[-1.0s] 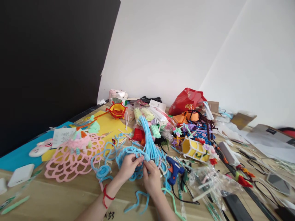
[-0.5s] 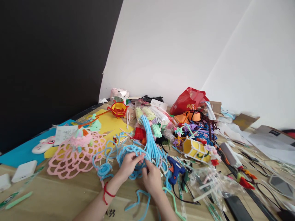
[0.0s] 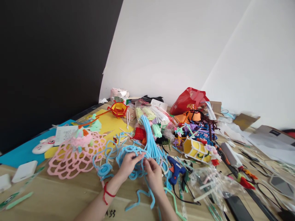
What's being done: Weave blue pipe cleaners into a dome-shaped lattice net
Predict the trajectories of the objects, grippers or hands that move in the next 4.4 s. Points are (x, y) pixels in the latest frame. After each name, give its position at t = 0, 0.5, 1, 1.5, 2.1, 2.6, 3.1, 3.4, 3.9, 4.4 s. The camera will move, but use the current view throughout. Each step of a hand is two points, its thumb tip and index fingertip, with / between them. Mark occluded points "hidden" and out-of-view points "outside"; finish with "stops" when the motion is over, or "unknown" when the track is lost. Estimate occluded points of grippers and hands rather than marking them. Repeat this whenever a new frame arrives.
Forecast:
blue pipe cleaner lattice net: (131, 158) (133, 158) (133, 159) (134, 160) (133, 159) (132, 158) (132, 156) (131, 154) (131, 152) (130, 151)
left hand: (144, 155)/(145, 155) (145, 155)/(146, 157) (146, 156)/(144, 162) (147, 158)/(144, 167) (146, 156)/(143, 164) (143, 153)/(144, 162) (146, 157)/(147, 157) (142, 154)/(143, 156) (134, 148)/(135, 150) (136, 149)/(135, 148)
right hand: (145, 160)/(142, 162) (145, 161)/(146, 161) (151, 158)/(151, 167) (150, 157)/(148, 166) (148, 160)/(145, 166) (147, 164)/(146, 170) (143, 168)/(144, 176) (143, 166)/(141, 175) (141, 174)/(139, 179) (149, 166)/(148, 162)

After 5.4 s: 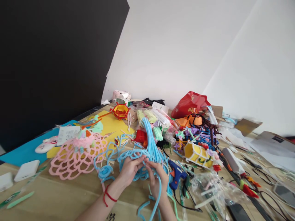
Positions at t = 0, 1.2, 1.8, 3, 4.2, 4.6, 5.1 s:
blue pipe cleaner lattice net: (135, 160) (133, 149) (137, 150) (138, 153) (139, 155) (139, 155) (139, 157)
left hand: (144, 158)/(140, 156) (140, 152)/(139, 150) (143, 155)/(143, 153) (141, 153)/(143, 153) (146, 157)/(147, 159) (144, 157)/(145, 157) (147, 161)/(147, 160)
right hand: (148, 168)/(147, 164) (171, 158)/(165, 157) (156, 162)/(160, 185) (146, 164)/(144, 170) (150, 162)/(149, 163) (146, 165)/(145, 172) (149, 164)/(146, 171)

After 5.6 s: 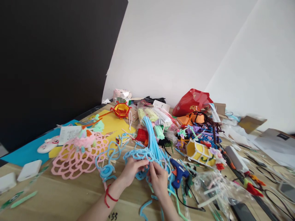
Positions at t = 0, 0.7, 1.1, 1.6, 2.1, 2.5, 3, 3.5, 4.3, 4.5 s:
left hand: (149, 161)/(148, 161) (151, 162)/(147, 169) (151, 164)/(151, 161) (150, 161)/(146, 172) (148, 158)/(146, 167) (146, 156)/(143, 166) (147, 157)/(145, 166) (147, 158)/(148, 161) (147, 156)/(148, 160) (149, 159)/(149, 165)
right hand: (150, 164)/(148, 172) (151, 172)/(149, 179) (152, 169)/(152, 178) (152, 169)/(149, 175) (166, 170)/(160, 178) (151, 168)/(147, 160) (160, 169)/(153, 169) (159, 164)/(158, 180) (153, 163)/(150, 169) (145, 164)/(143, 165)

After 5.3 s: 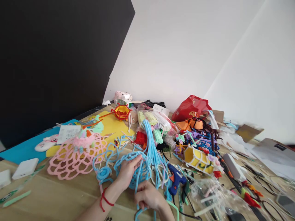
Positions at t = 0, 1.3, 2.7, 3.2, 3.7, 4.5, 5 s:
left hand: (142, 156)/(142, 157) (146, 163)/(144, 174) (150, 164)/(149, 169) (147, 162)/(146, 165) (150, 171)/(150, 169) (148, 165)/(149, 165) (148, 163)/(148, 167)
right hand: (137, 201)/(138, 205) (149, 167)/(147, 162) (150, 166)/(148, 174) (143, 175)/(146, 186) (143, 173)/(146, 188) (142, 175)/(145, 189) (142, 177)/(147, 191)

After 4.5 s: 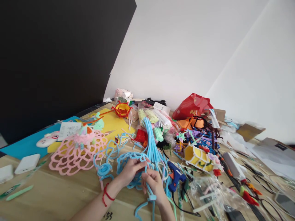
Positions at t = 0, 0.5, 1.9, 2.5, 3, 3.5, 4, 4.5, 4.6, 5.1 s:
blue pipe cleaner lattice net: (133, 165) (134, 164) (138, 151) (138, 151) (140, 153) (141, 153) (141, 152) (143, 152) stops
left hand: (148, 163)/(148, 162) (148, 160)/(148, 164) (140, 155)/(138, 152) (138, 152)/(137, 150) (135, 149)/(139, 148) (142, 156)/(141, 155) (147, 161)/(147, 156) (145, 158)/(147, 156) (144, 157)/(148, 156) (150, 162)/(149, 158)
right hand: (142, 172)/(145, 186) (142, 174)/(147, 188) (146, 167)/(142, 164) (136, 185)/(129, 179) (148, 169)/(141, 178) (145, 165)/(139, 178) (152, 165)/(151, 162) (148, 168)/(148, 169) (148, 168)/(147, 168) (153, 166)/(149, 165)

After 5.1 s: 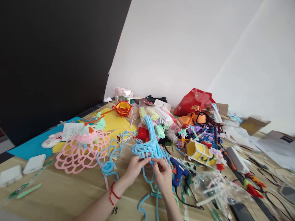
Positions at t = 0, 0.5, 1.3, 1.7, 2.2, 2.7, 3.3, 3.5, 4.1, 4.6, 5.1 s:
blue pipe cleaner lattice net: (146, 150) (145, 149) (144, 151) (142, 150) (143, 149) (143, 150) (140, 153) (139, 151) (141, 155) (141, 159) (138, 161)
left hand: (152, 159)/(151, 154) (149, 157)/(149, 155) (150, 158)/(150, 158) (147, 154)/(147, 155) (146, 154)/(147, 153) (147, 154)/(150, 154) (149, 157)/(150, 153) (148, 155)/(148, 150) (151, 159)/(153, 156) (149, 158)/(152, 157) (148, 156)/(152, 160)
right hand: (155, 162)/(151, 161) (156, 166)/(153, 165) (152, 162)/(152, 165) (145, 163)/(146, 167) (143, 167)/(145, 172) (145, 174)/(144, 181) (142, 176)/(141, 180) (144, 166)/(145, 159) (152, 160)/(151, 160) (154, 159)/(153, 161) (153, 160)/(153, 166)

